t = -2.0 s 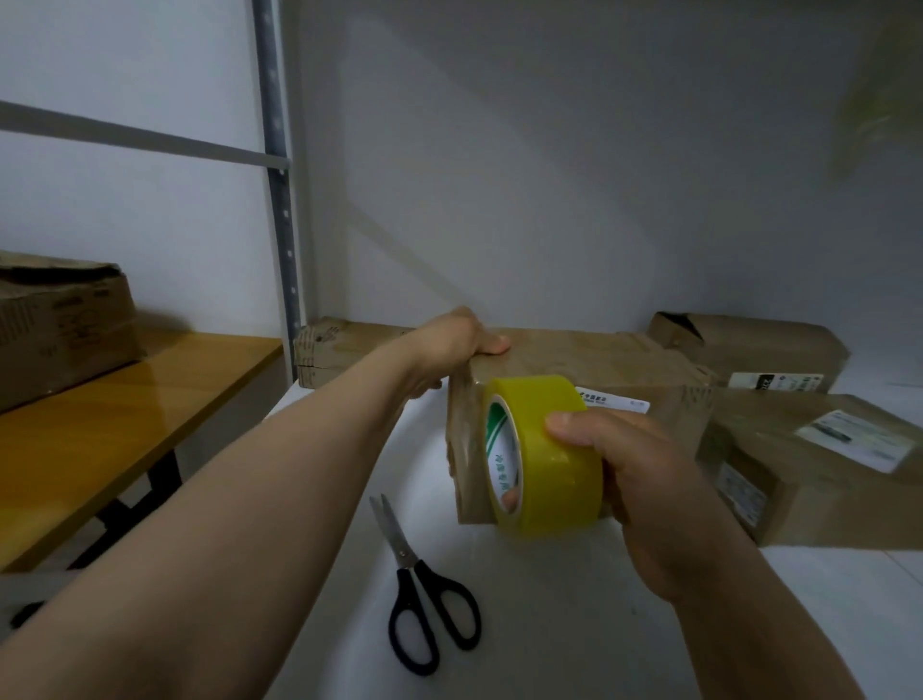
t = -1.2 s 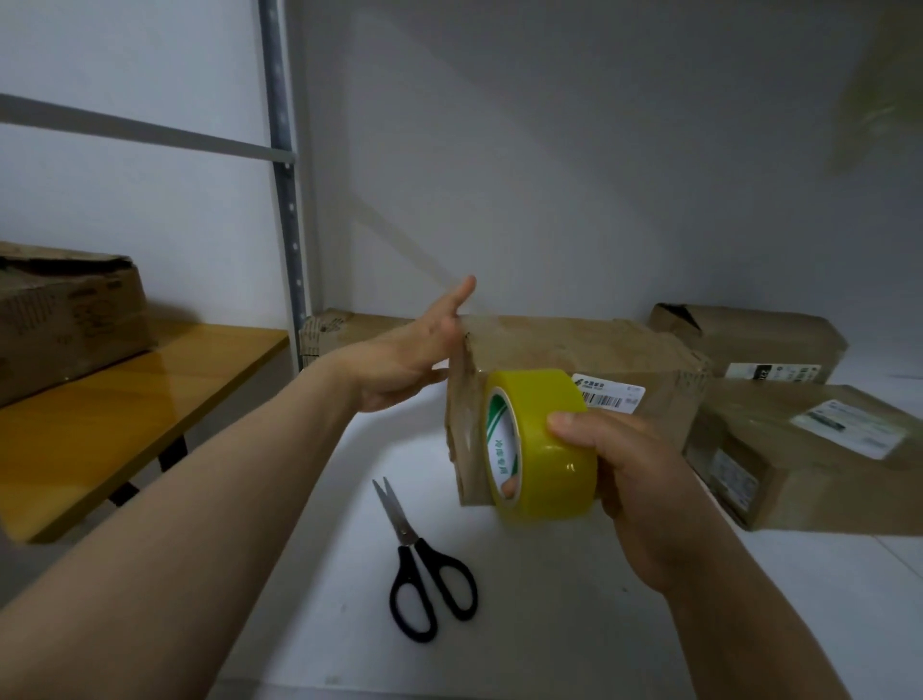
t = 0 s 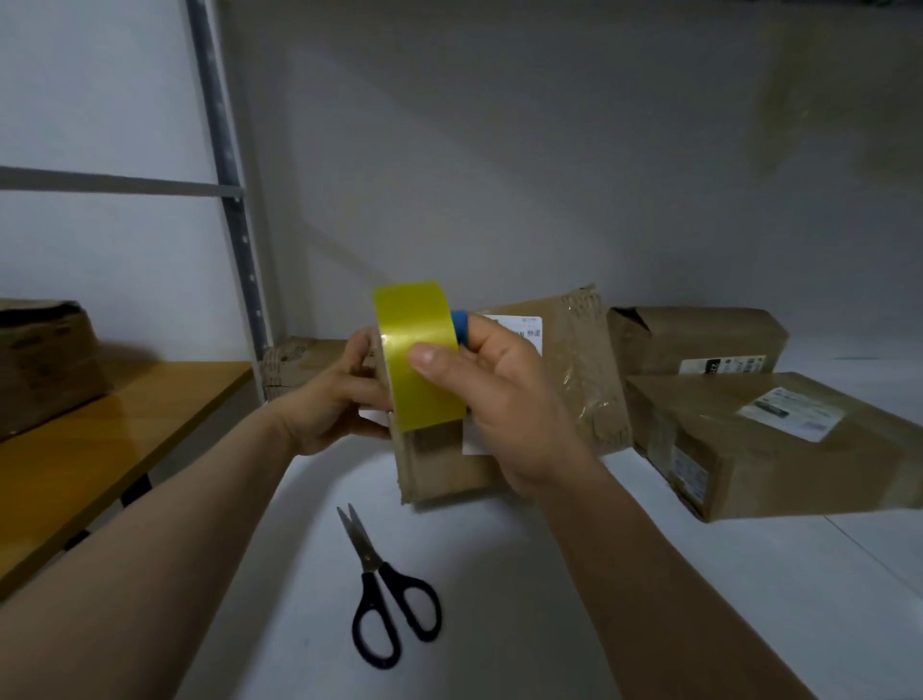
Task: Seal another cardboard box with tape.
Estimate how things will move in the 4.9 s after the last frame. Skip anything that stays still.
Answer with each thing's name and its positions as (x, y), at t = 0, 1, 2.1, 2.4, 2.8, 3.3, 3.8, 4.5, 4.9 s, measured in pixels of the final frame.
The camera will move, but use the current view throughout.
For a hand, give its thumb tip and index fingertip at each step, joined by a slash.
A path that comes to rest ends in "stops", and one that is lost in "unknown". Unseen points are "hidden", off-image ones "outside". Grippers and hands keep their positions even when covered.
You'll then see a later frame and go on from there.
yellow tape roll: (418, 355) (444, 325) (469, 356) (498, 387) (518, 401) (508, 391) (471, 272) (451, 294) (443, 295)
taped cardboard box with white shipping label: (508, 397) (514, 444) (511, 442) (515, 448) (517, 449) (507, 451) (524, 442) (501, 441) (500, 439)
left hand: (404, 412)/(408, 353) (485, 452)/(437, 328) (496, 435)/(459, 332) (487, 437)/(443, 377) (488, 442)/(459, 353) (487, 466)/(493, 365) (476, 356)/(474, 373) (459, 452)/(461, 351) (455, 442)/(456, 363)
right hand: (417, 354)/(404, 338) (445, 313)/(440, 317) (466, 320)/(462, 337) (472, 313)/(475, 338) (514, 331)/(495, 348) (518, 320)/(490, 357) (476, 251)/(464, 249) (455, 281)/(449, 288) (438, 273)/(442, 285)

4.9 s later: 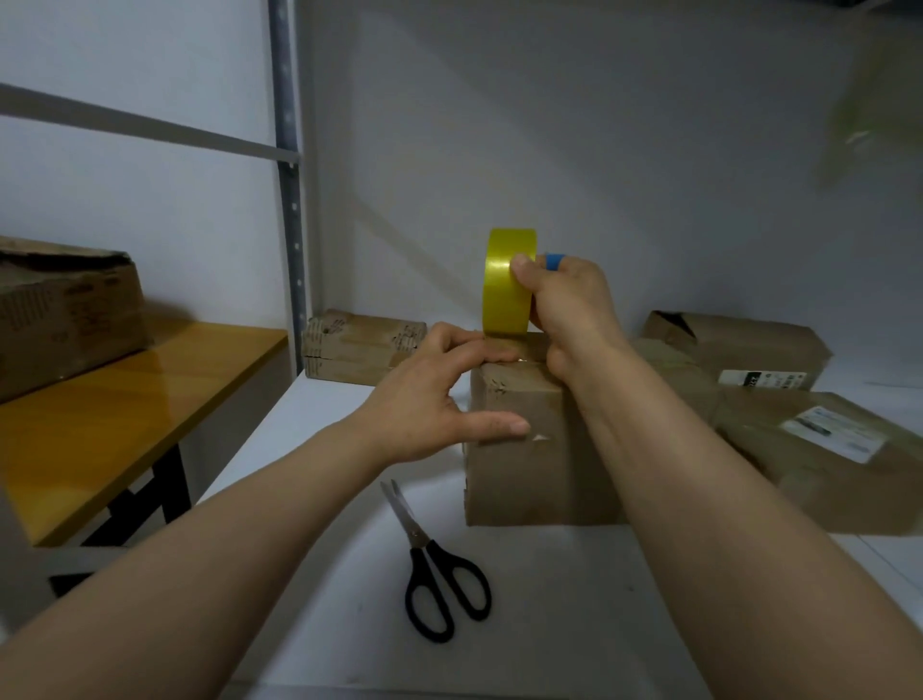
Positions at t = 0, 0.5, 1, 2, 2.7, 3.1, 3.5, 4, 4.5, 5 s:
yellow tape roll: (509, 281) (551, 295) (568, 319) (619, 397) (601, 449) (573, 458) (566, 450) (533, 442) stops
black-handled scissors: (428, 554) (428, 554) (428, 554) (428, 554) (428, 554) (428, 554) (428, 554) (417, 549) (547, 542) (513, 309)
taped cardboard box with white shipping label: (565, 430) (576, 426) (581, 430) (569, 436) (591, 418) (595, 415) (594, 414) (606, 421) (614, 404) (614, 426)
left hand: (523, 429)/(522, 350) (551, 420)/(522, 341) (552, 432)/(502, 271) (568, 413)/(575, 336) (561, 403)/(574, 354) (549, 365)/(563, 346) (538, 360)/(559, 348) (545, 364)/(562, 354) (520, 364)/(531, 346) (515, 365)/(491, 353)
right hand: (508, 259)/(508, 272) (551, 230)/(553, 250) (586, 262)/(576, 280) (633, 311)/(607, 344) (621, 358)/(575, 385) (579, 389)/(564, 408) (581, 397)/(613, 396) (435, 573)/(435, 542) (606, 583)/(555, 518) (527, 328)/(523, 305)

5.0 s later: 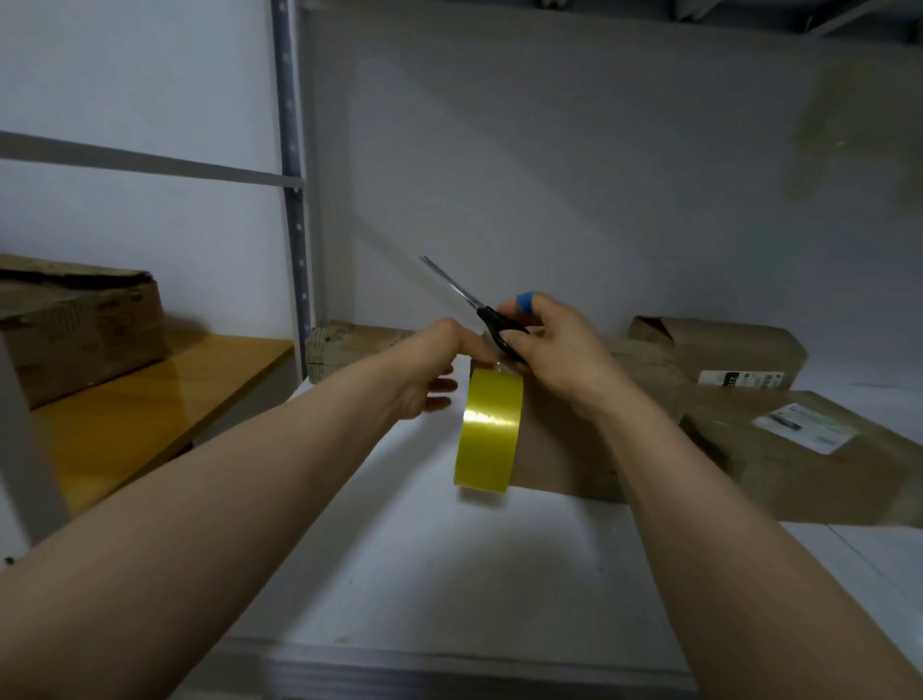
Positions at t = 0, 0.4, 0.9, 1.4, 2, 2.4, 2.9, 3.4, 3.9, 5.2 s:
yellow tape roll: (489, 429) (476, 453) (482, 489) (485, 489) (481, 486) (481, 505) (493, 504) stops
black-handled scissors: (489, 315) (482, 325) (563, 298) (607, 452) (496, 342) (472, 349) (584, 395) (585, 446) (580, 444) (591, 449)
left hand: (490, 365)/(473, 355) (503, 401)/(509, 409) (519, 418)/(506, 435) (514, 422)/(509, 438) (512, 420)/(508, 432) (507, 422)/(500, 446) (529, 439)/(515, 452) (524, 436)/(499, 447) (528, 437)/(503, 448) (539, 438)/(512, 445)
right hand: (501, 331)/(498, 311) (501, 338)/(496, 319) (569, 344)/(559, 304) (647, 490)/(606, 467) (499, 391)/(492, 354) (477, 383)/(473, 350) (617, 426)/(575, 404) (615, 481)/(585, 457) (601, 474)/(579, 454) (609, 473)/(590, 452)

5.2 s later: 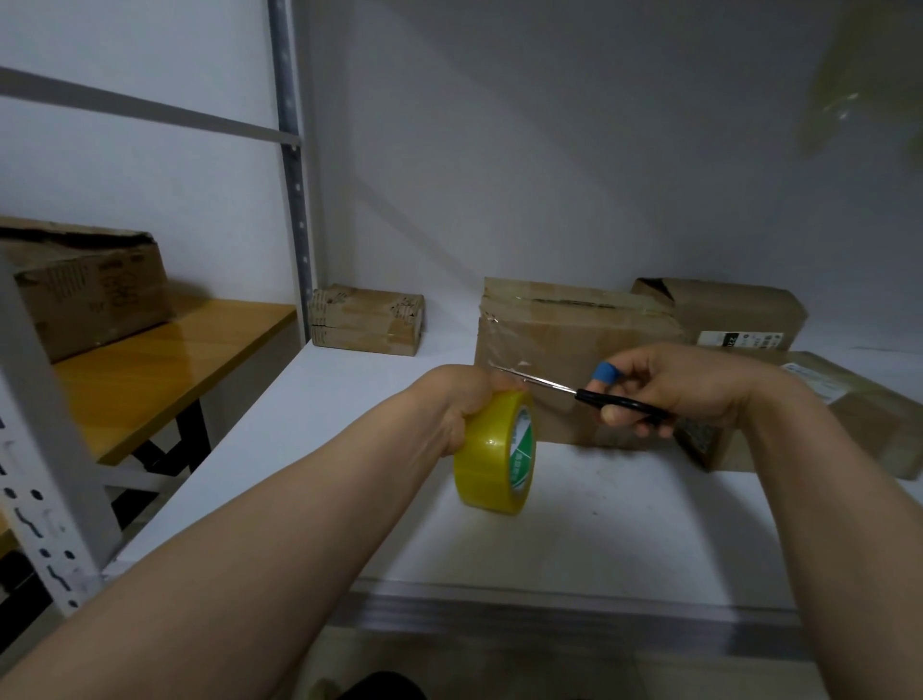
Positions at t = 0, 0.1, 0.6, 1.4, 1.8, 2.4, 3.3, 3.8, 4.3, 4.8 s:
yellow tape roll: (495, 450) (496, 452) (462, 450) (452, 450) (456, 452) (454, 457) (384, 423) (416, 382) (399, 344) (323, 355)
black-handled scissors: (588, 395) (589, 397) (577, 402) (578, 410) (551, 403) (563, 407) (468, 463) (438, 467) stops
left hand: (537, 389)/(511, 398) (538, 391)/(511, 398) (523, 393)/(491, 396) (516, 393)/(475, 397) (513, 390)/(481, 395) (520, 408)/(484, 407) (454, 357)/(458, 380) (446, 357)/(477, 321) (438, 348)/(415, 229) (368, 373)/(365, 319)
right hand: (605, 420)/(588, 404) (606, 426)/(594, 406) (596, 439)/(579, 414) (601, 441)/(579, 426) (569, 431)/(553, 419) (572, 446)/(568, 423) (483, 495)/(492, 462) (444, 325)/(454, 326) (455, 299)/(455, 320) (535, 293)/(555, 273)

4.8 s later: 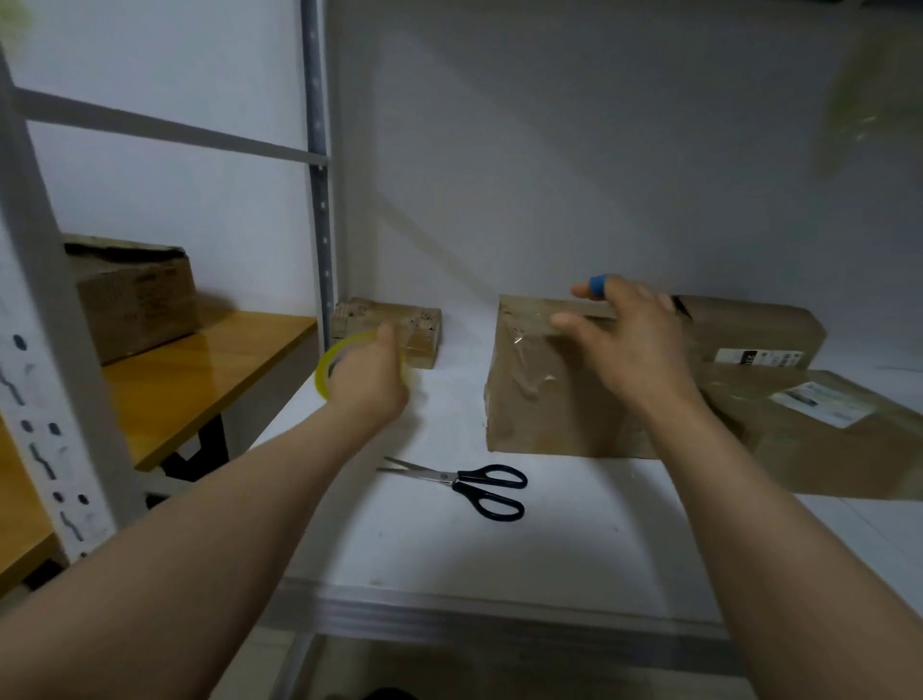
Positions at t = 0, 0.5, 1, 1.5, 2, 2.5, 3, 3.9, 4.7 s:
yellow tape roll: (353, 368) (400, 380) stops
taped cardboard box with white shipping label: (588, 378) (589, 371) (591, 375) (562, 379) (538, 373) (537, 373) (537, 368) (532, 356) (537, 355)
left hand: (392, 386)/(389, 333) (534, 339)/(548, 324) (534, 370)/(540, 315) (475, 383)/(501, 308) (464, 371)/(490, 302) (459, 362)/(481, 292) (546, 385)/(571, 306) (531, 402)/(546, 330) (543, 382)/(571, 310)
right hand: (559, 311)/(578, 291) (532, 340)/(563, 307) (516, 397)/(549, 318) (644, 303)/(657, 293) (629, 318)/(606, 335) (630, 328)/(614, 314) (635, 337)/(624, 312) (620, 393)/(628, 288) (627, 351)/(643, 308)

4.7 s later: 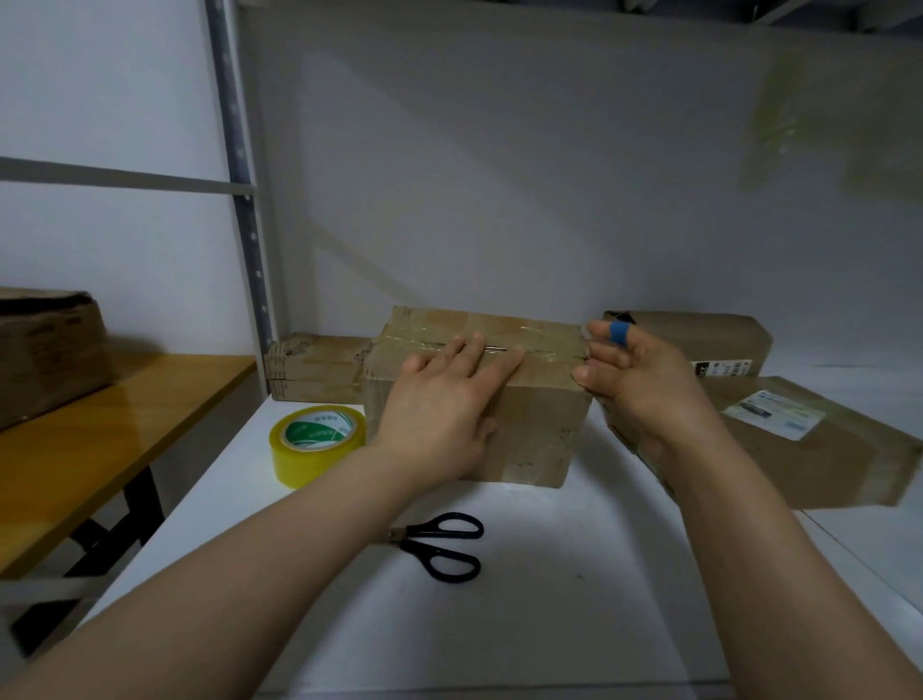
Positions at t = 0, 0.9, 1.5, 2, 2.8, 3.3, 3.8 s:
taped cardboard box with white shipping label: (479, 394) (471, 394) (485, 389) (493, 371) (484, 377) (503, 395) (509, 395)
left hand: (491, 419)/(514, 341) (436, 338)/(404, 364) (433, 393)/(400, 366) (397, 378)/(390, 384) (403, 333)/(413, 358) (414, 356)/(417, 341) (426, 337)/(417, 323)
right hand: (576, 379)/(589, 332) (579, 370)/(587, 333) (559, 362)/(575, 341) (582, 356)/(590, 366) (575, 446)/(580, 423) (544, 355)/(561, 328) (505, 347)/(512, 332)

